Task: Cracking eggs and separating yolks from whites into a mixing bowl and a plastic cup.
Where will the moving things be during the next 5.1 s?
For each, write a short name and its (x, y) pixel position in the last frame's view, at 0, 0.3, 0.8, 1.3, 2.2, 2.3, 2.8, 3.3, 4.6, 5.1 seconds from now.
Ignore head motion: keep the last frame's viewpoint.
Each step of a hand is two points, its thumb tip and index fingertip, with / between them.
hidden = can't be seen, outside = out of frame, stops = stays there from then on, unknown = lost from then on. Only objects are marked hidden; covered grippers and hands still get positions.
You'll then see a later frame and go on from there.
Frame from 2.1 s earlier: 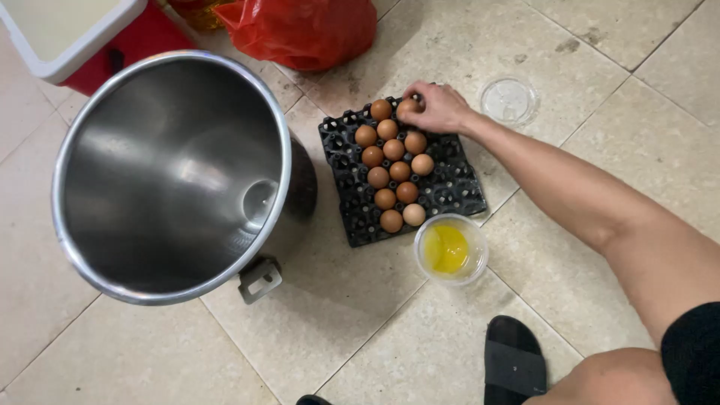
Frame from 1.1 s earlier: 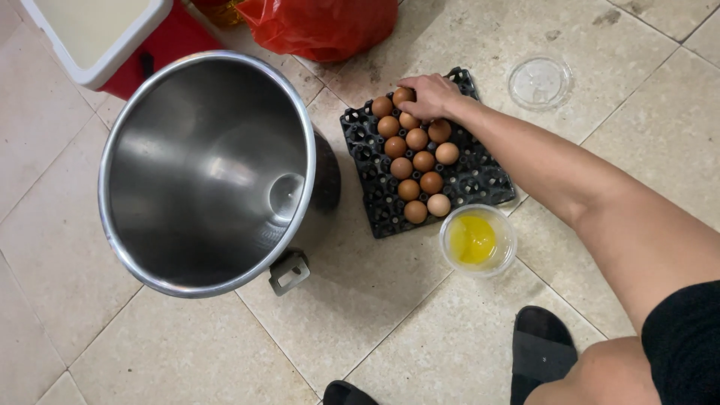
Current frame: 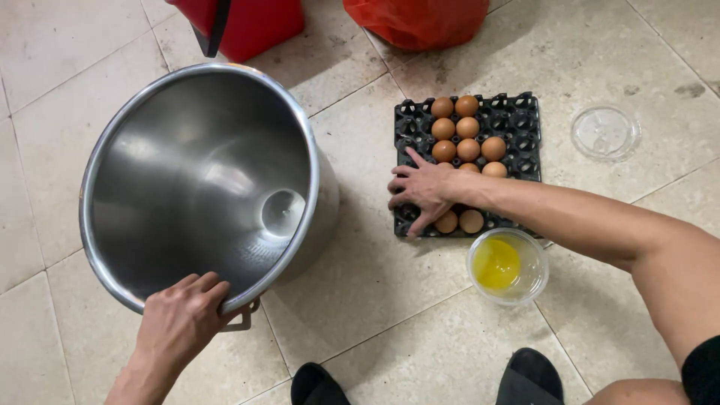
steel mixing bowl: (205, 191) (209, 197) (205, 190) (215, 192) (234, 167) (233, 160) (218, 159) (191, 164) stops
black egg tray: (468, 166) (475, 167) (505, 121) stops
clear plastic cup: (506, 267) (506, 267) (506, 267) (432, 187) (408, 142) stops
brown egg: (442, 108) (442, 108) (442, 108) (442, 108) (397, 95) (392, 93) (370, 87) (240, 191) (395, 123) (402, 127)
left hand: (241, 302)/(217, 298) (239, 311)/(224, 307) (250, 300)/(225, 300) (259, 299)/(232, 302) (283, 278)/(248, 280) (288, 233)/(286, 240) (308, 230)/(315, 168) (293, 206)/(296, 190) (411, 130)/(395, 89) (421, 133)/(403, 104)
right hand: (410, 237)/(387, 205) (433, 225)/(400, 203) (486, 249)/(459, 224) (441, 180)/(434, 182) (463, 66)/(490, 53) (466, 64)/(493, 50) (411, 69)/(402, 58) (326, 168)/(302, 128) (412, 101)/(402, 100) (415, 130)/(400, 107)

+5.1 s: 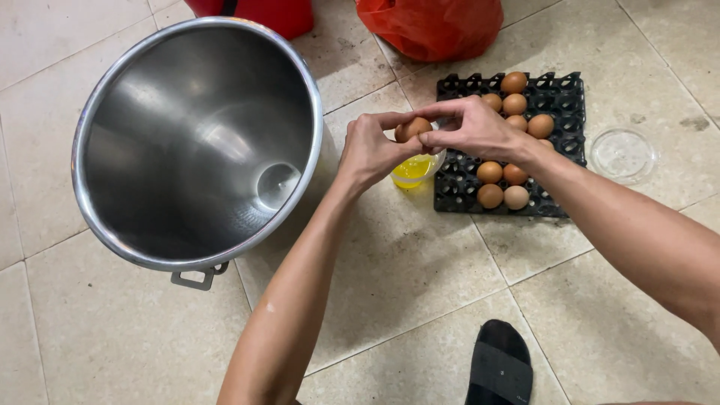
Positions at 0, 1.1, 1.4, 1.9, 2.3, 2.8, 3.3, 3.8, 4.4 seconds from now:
brown egg: (414, 132) (413, 127) (407, 126) (410, 129) (408, 131) (401, 131) (403, 128) (399, 124) (392, 131)
eggshell half: hidden hidden hidden hidden (420, 120) (434, 112) (426, 121) (422, 120) (430, 117)
left hand: (430, 142)/(415, 113) (412, 120)/(403, 111) (408, 132)/(399, 110) (402, 142)/(397, 117) (401, 141)/(399, 117) (396, 141)/(395, 115) (399, 139)/(396, 111) (409, 132)/(398, 107) (400, 140)/(394, 111)
right hand: (423, 139)/(410, 116) (435, 131)/(413, 119) (433, 129)/(416, 115) (431, 128)/(416, 113) (423, 133)/(418, 107) (434, 128)/(423, 101) (433, 126)/(429, 105) (432, 126)/(424, 109) (444, 115)/(431, 104)

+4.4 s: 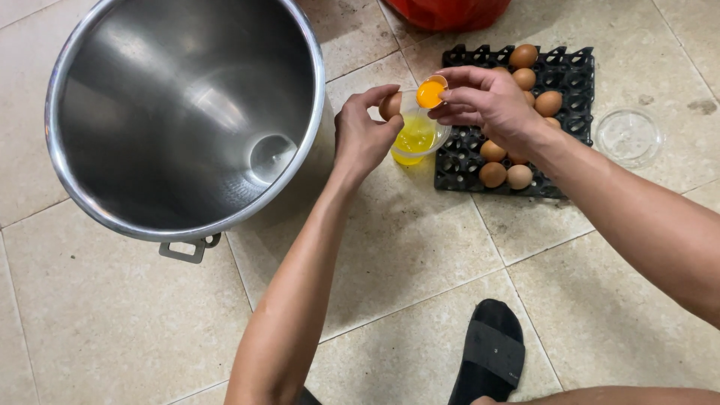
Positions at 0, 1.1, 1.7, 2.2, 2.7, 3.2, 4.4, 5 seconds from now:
brown egg: (390, 106) (402, 102) (405, 98) (403, 96) (398, 68) (268, 128) (427, 72) (417, 93)
eggshell half: (432, 92) (430, 127) (422, 148) (406, 165) (428, 148) (430, 139) (472, 123) (471, 136)
left hand: (399, 115)/(395, 84) (392, 106)/(396, 84) (391, 103)/(400, 84) (396, 107)/(395, 82) (381, 88)/(382, 52) (259, 131)/(269, 112) (418, 109)/(446, 48) (423, 92)/(433, 77)
right hand: (447, 90)/(434, 78) (431, 135)/(422, 78) (419, 158)/(433, 69) (418, 164)/(424, 84) (436, 142)/(431, 91) (441, 121)/(419, 99) (466, 145)/(432, 90) (475, 153)/(440, 131)

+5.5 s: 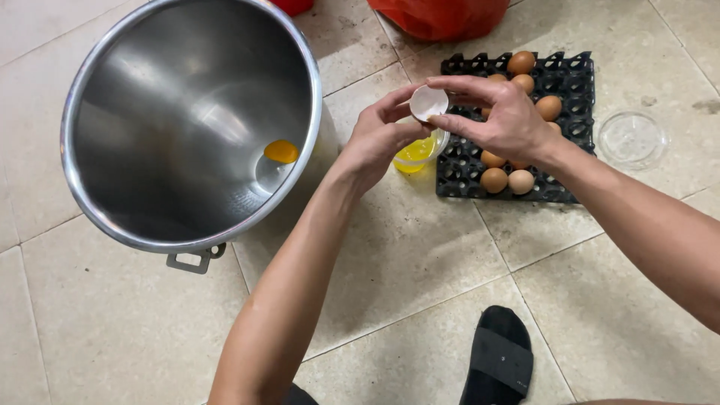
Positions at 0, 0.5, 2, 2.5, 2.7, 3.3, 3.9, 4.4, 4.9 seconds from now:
brown egg: (429, 104) (461, 113) (468, 130) stops
brown egg: (521, 63) (521, 63) (321, 53) (413, 89) (422, 95) (414, 108) (397, 108) stops
eggshell half: (429, 104) (461, 113) hidden hidden hidden hidden hidden hidden hidden
eggshell half: hidden hidden hidden hidden hidden hidden (425, 104) (421, 96) (431, 90)
left hand: (425, 132)/(425, 89) (421, 127)/(420, 101) (300, 75)/(294, 22) (416, 98)/(411, 65) (435, 101)/(427, 78) (407, 93)/(408, 85) (400, 117)/(398, 93) (396, 117)/(398, 97) (392, 117)/(395, 95)
right hand: (439, 124)/(432, 86) (465, 121)/(461, 97) (327, 50)/(316, 20) (426, 98)/(413, 71) (434, 102)/(422, 81) (438, 107)/(417, 97) (438, 102)/(420, 89) (422, 109)/(417, 83) (428, 108)/(422, 75)

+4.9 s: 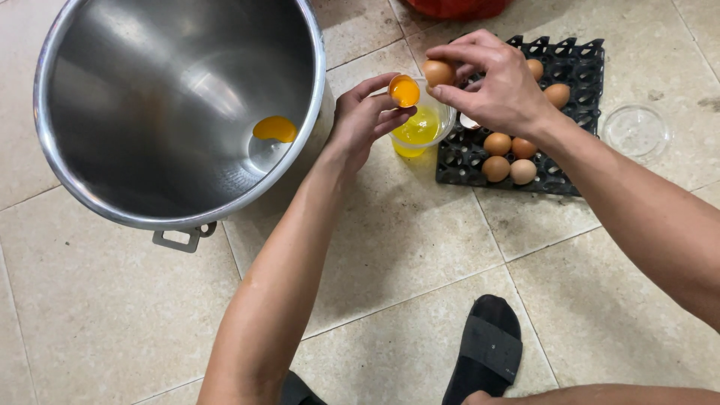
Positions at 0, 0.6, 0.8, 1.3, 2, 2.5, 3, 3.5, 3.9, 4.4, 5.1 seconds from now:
brown egg: (404, 91) (403, 85) (401, 84) (406, 81) (406, 82) (408, 81) (399, 96) (409, 75) (410, 75) (407, 74) (402, 90)
left hand: (395, 99)/(399, 76) (410, 91)/(402, 69) (413, 86)/(403, 68) (412, 93)/(405, 63) (400, 91)/(399, 67) (408, 88)/(402, 63) (412, 100)/(401, 86) (417, 86)/(407, 60) (403, 84)/(403, 60) (401, 82)/(401, 57) (412, 96)/(399, 77)
right hand: (435, 92)/(431, 56) (441, 81)/(429, 69) (448, 78)/(433, 67) (449, 71)/(434, 62) (436, 81)/(440, 44) (445, 76)/(437, 59) (458, 68)/(441, 59) (444, 68)/(436, 57) (445, 68)/(444, 47) (446, 73)/(444, 43) (459, 62)/(443, 51)

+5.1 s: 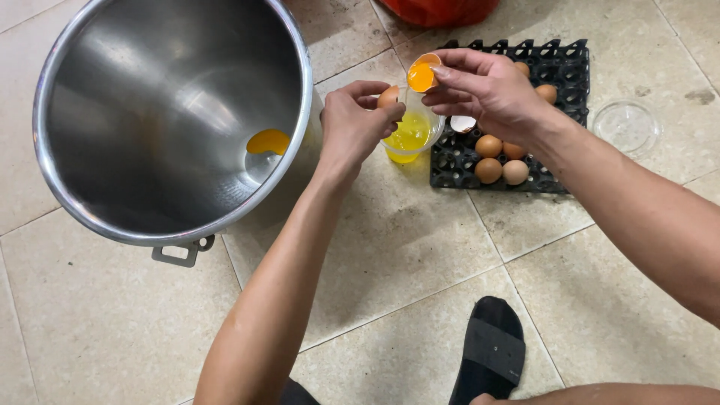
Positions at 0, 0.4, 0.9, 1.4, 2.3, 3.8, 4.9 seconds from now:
brown egg: (389, 99) (393, 77) (397, 74) (401, 89) (396, 79) hidden (472, 125)
eggshell half: (424, 72) (427, 72) (429, 73) (434, 68) (415, 144) (417, 93) (472, 125)
left hand: (399, 104)/(386, 86) (400, 92)/(388, 57) (404, 89)/(392, 53) (395, 101)/(396, 74) (383, 86)/(390, 68) (245, 123)/(244, 111) (326, 74)/(325, 31)
right hand: (443, 70)/(428, 60) (446, 65)/(432, 59) (445, 59)/(430, 59) (432, 48)/(429, 54) (409, 151)/(421, 51) (428, 89)/(416, 74) (468, 131)/(474, 103)

